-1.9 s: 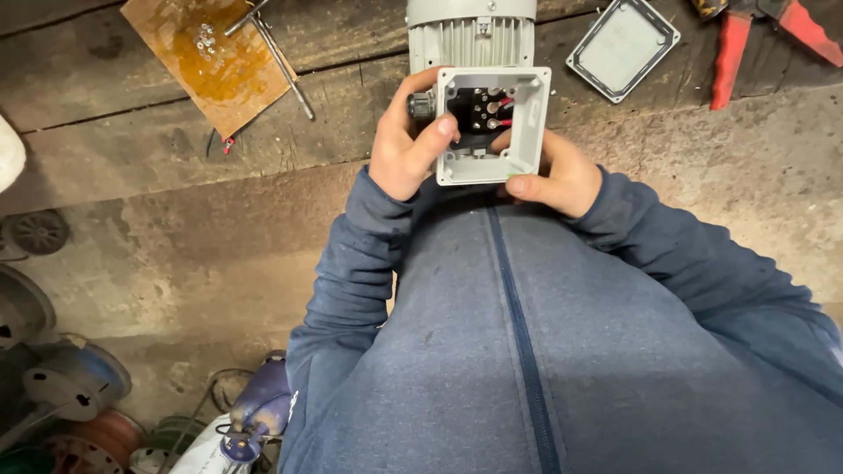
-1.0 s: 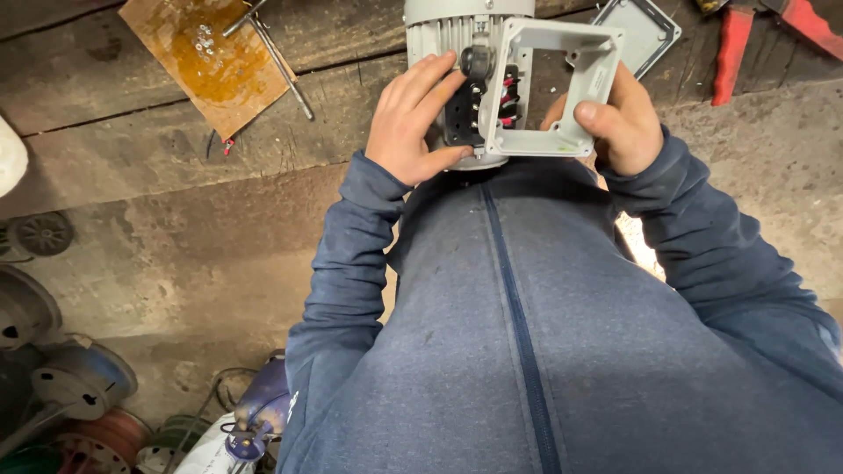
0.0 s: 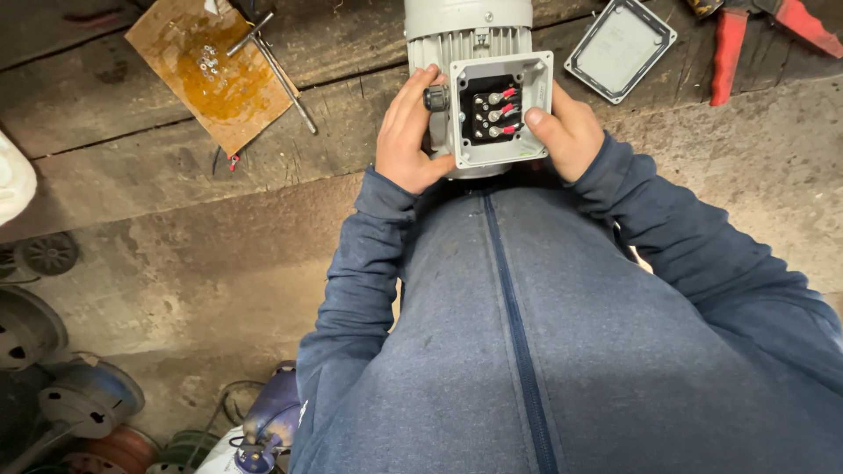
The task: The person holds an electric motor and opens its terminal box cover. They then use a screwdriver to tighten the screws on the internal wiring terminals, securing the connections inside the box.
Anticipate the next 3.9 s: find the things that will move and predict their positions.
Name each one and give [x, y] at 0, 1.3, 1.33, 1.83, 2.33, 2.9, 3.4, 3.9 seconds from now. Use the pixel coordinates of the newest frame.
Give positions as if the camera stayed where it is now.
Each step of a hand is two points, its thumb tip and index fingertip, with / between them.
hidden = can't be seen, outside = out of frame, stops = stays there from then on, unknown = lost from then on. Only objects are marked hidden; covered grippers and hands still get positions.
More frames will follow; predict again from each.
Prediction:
grey square terminal box housing: [501, 109] [466, 118] [463, 119] [462, 115] [483, 112] [505, 36] stops
left hand: [459, 146]/[439, 83] [453, 151]/[425, 77] [451, 151]/[424, 77] [454, 173]/[410, 77] [391, 173]/[348, 72] [374, 111]/[345, 58] [367, 93]/[355, 72] [439, 49]/[429, 27]
right hand: [532, 112]/[519, 75] [489, 141]/[503, 79] [487, 142]/[504, 79] [480, 141]/[508, 71] [506, 183]/[508, 65] unknown

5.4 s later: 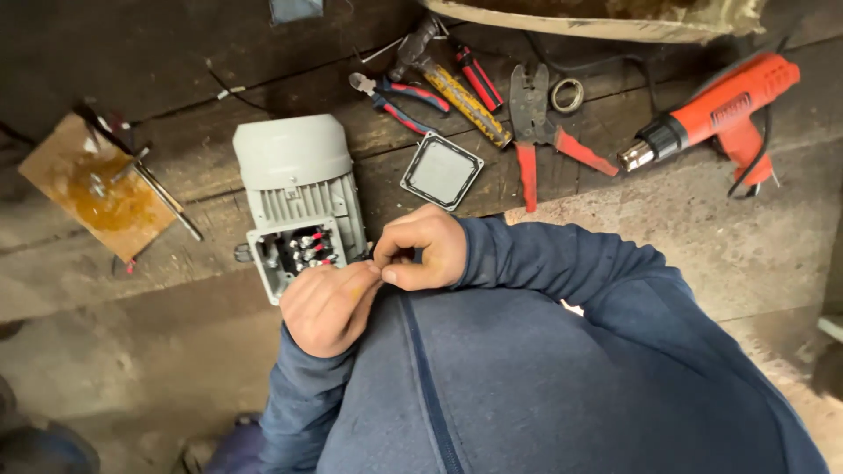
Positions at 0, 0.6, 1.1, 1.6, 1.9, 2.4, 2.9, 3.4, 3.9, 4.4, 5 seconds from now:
red and black screwdriver: [478, 79] [478, 79] [478, 79] [478, 79] [478, 79] [478, 79] [478, 79] [478, 79] [411, 79] [442, 87] [393, 271]
small silver screw: hidden [400, 274] [412, 271] [388, 274] [400, 268] [401, 279] [374, 319] [363, 317] [352, 316] [325, 318] [254, 327]
left hand: [376, 274]/[370, 269] [400, 277]/[401, 262] [411, 272]/[407, 263] [387, 272]/[381, 264] [399, 271]/[399, 261] [394, 286]/[398, 275] [371, 327]/[373, 316] [333, 325]/[334, 316] [349, 326]/[352, 315] [322, 326]/[323, 320] [255, 333]/[247, 319]
right hand: [390, 272]/[384, 264] [419, 217]/[415, 214] [423, 208]/[419, 202] [425, 222]/[421, 214] [432, 280]/[422, 260] [422, 288]/[419, 273] [384, 328]/[371, 313] [344, 324]/[332, 318] [412, 89]/[420, 69] [447, 101]/[473, 87] [402, 281]/[384, 258]

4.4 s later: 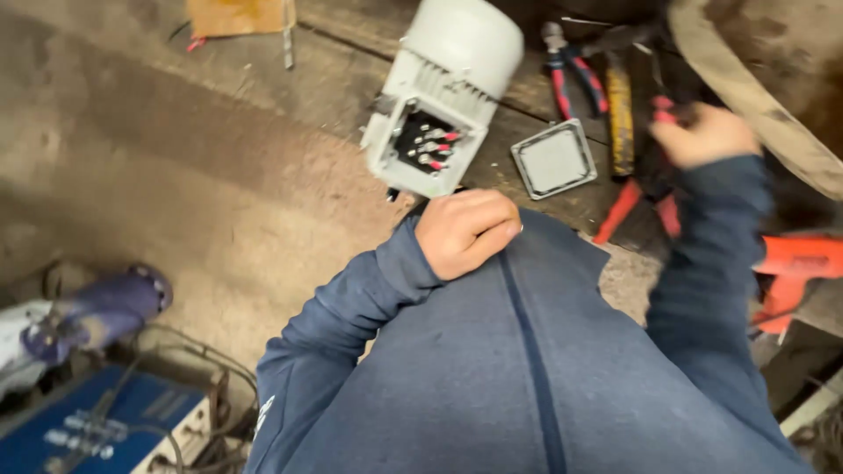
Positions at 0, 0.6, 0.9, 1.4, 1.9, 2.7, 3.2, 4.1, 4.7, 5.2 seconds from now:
red and black screwdriver: [665, 112] [570, 230] [569, 216] [564, 219] [563, 219] [567, 191] [518, 172] [494, 128] [478, 123] [484, 116]
small silver screw: [519, 228] [457, 189] [452, 188] [452, 192] [447, 194] [467, 133] hidden hidden hidden hidden
left hand: [513, 233]/[511, 227] [452, 195]/[458, 179] [446, 195]/[454, 179] [446, 197]/[453, 181] [443, 200]/[447, 187] [461, 139]/[463, 124] [456, 121]/[453, 112] [452, 118]/[459, 99] [442, 110]/[458, 103] [444, 114]/[458, 107]
right hand: [664, 126]/[688, 132] [576, 244]/[574, 215] [582, 231]/[582, 204] [575, 232]/[575, 206] [569, 232]/[574, 205] [566, 211]/[597, 195] [535, 202]/[533, 192] [513, 155]/[512, 141] [497, 135]/[501, 125] [491, 139]/[498, 122]

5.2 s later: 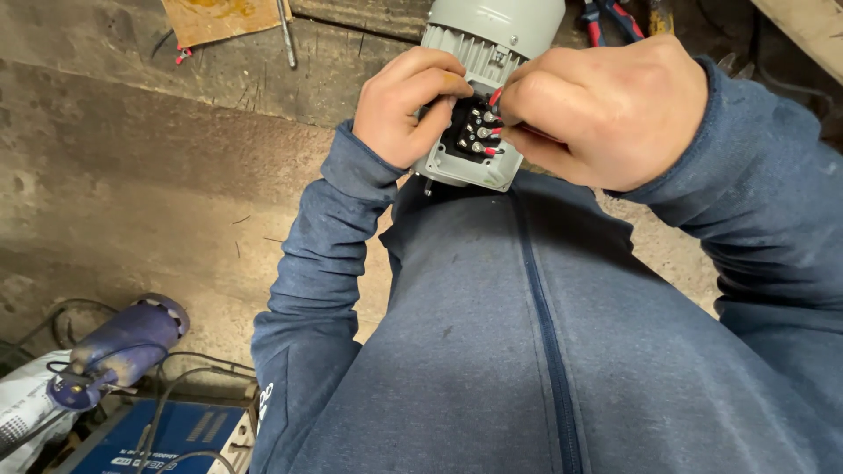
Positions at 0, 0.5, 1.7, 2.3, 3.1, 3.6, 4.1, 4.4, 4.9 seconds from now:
grey square terminal box housing: [476, 136] [476, 136] [476, 136] [476, 136] [489, 132] [490, 134] [491, 132] [485, 137] [494, 142]
red and black screwdriver: [499, 100] [526, 107] [625, 108] [592, 96] [561, 85] [561, 104] [536, 187] [566, 179] [564, 155]
left hand: [447, 98]/[463, 88] [458, 116]/[473, 85] [475, 118]/[482, 61] [420, 98]/[428, 84] [447, 170]/[433, 172] [443, 151]/[432, 165] [485, 101]/[471, 79] [495, 103]/[508, 81] [504, 96]/[509, 66]
right hand: [511, 128]/[520, 109] [518, 125]/[532, 98] [639, 126]/[690, 110] unknown

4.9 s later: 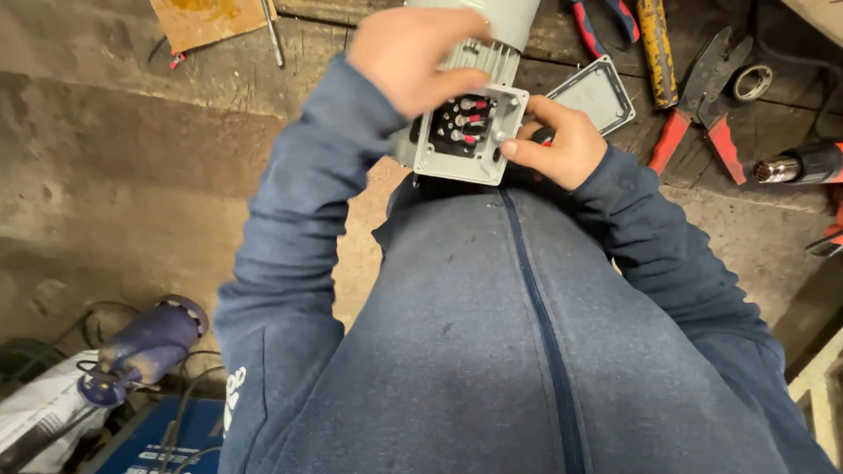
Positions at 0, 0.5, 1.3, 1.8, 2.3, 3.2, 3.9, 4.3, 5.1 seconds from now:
grey square terminal box housing: [470, 130] [465, 128] [458, 129] [458, 134] [454, 135] [477, 137] [483, 143] [486, 141] [475, 146]
red and black screwdriver: [543, 137] [539, 136] [526, 142] [527, 145] [520, 147] [536, 138] [547, 136] [551, 134] [539, 141]
left hand: [472, 83]/[474, 51] [403, 117]/[402, 106] [395, 138]/[405, 122] [411, 160]/[407, 128] [399, 156]/[403, 129] [431, 159]/[419, 142] [409, 162]/[414, 120] [419, 165]/[418, 109] [418, 164]/[422, 102]
right hand: [505, 146]/[504, 113] [502, 145]/[500, 114] [491, 153]/[496, 115] [489, 158]/[495, 121] [486, 159]/[493, 123] [501, 150]/[499, 117] [514, 151]/[505, 118] [518, 151]/[510, 119] [506, 160]/[501, 106]

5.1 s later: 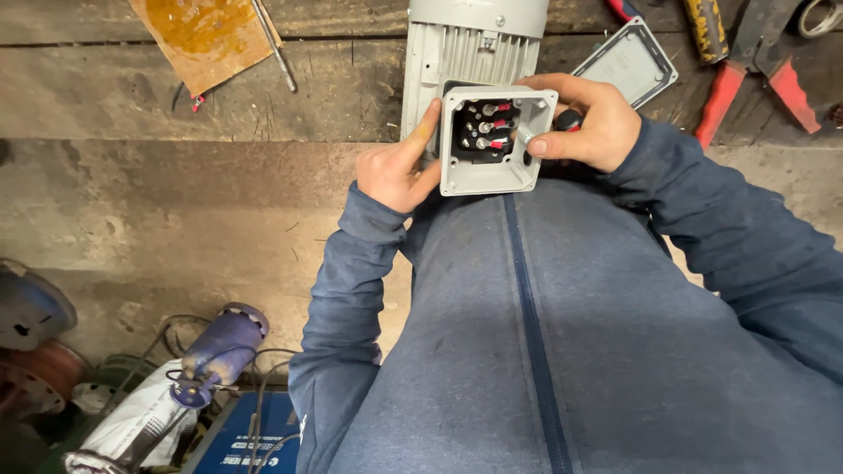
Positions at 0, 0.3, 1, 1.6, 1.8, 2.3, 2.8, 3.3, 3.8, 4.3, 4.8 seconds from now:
grey square terminal box housing: [497, 140] [499, 143] [499, 134] [499, 133] [500, 129] [492, 133] [484, 137] [463, 142] stops
red and black screwdriver: [568, 121] [567, 127] [562, 121] [562, 115] [562, 116] [559, 117] [554, 122] [565, 124] [632, 204] [617, 218] [603, 231]
left hand: [438, 162]/[434, 99] [439, 163]/[437, 98] [434, 162]/[438, 98] [459, 188]/[439, 93] [458, 177]/[438, 87] [453, 163]/[437, 94] [450, 167]/[430, 95] [418, 169]/[422, 122] [415, 220]/[433, 172] [466, 236]/[477, 183] [477, 249]/[486, 199]
right hand: [532, 149]/[520, 87] [534, 150]/[524, 89] [530, 142]/[518, 76] [527, 144]/[517, 71] [526, 142]/[519, 71] [523, 144]/[514, 71] [517, 152]/[509, 81] [531, 153]/[522, 76] [578, 216]/[579, 200] unknown

